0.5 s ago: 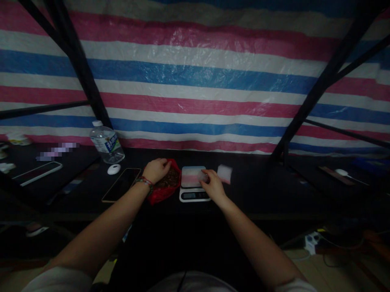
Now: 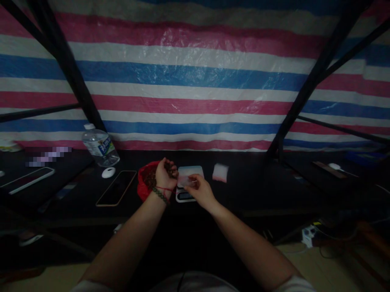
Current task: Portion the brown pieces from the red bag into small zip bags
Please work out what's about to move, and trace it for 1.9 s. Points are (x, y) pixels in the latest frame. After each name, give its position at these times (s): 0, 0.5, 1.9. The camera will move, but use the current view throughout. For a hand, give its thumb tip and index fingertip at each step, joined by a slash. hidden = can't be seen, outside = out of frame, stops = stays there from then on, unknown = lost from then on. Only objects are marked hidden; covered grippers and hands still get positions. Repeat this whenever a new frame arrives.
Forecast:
handful of brown pieces: (171, 170) (170, 179) (177, 177)
left hand: (168, 158)/(168, 163) (165, 170)/(167, 173) (171, 168)/(172, 170)

